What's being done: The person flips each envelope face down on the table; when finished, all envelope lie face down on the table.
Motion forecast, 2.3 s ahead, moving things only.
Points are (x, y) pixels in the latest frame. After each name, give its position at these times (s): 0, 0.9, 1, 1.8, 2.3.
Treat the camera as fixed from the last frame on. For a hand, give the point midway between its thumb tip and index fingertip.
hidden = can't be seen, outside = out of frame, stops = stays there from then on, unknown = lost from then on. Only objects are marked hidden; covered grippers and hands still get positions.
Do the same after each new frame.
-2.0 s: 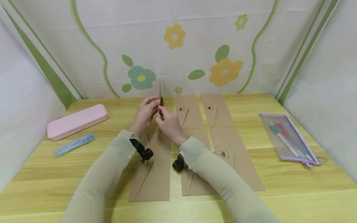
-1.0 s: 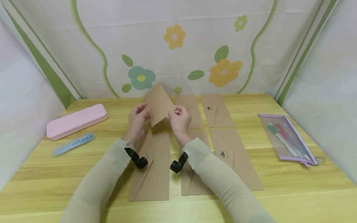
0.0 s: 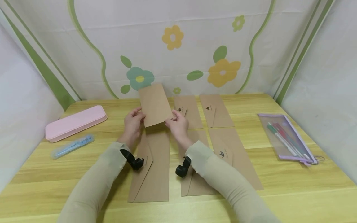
brown paper envelope: (155, 105) (156, 112) stops
left hand: (143, 111) (143, 117) stops
right hand: (169, 116) (167, 125) (167, 126) (166, 125) (165, 123)

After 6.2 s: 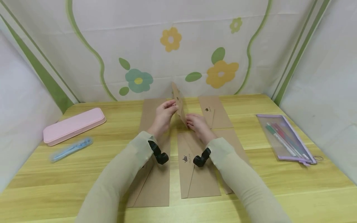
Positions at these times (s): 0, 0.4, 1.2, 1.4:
left hand: (176, 103) (179, 101) (183, 101) (184, 101)

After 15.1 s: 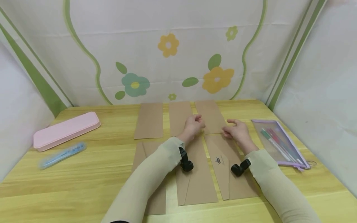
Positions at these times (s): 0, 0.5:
left hand: (203, 121) (194, 123)
right hand: (227, 124) (214, 128)

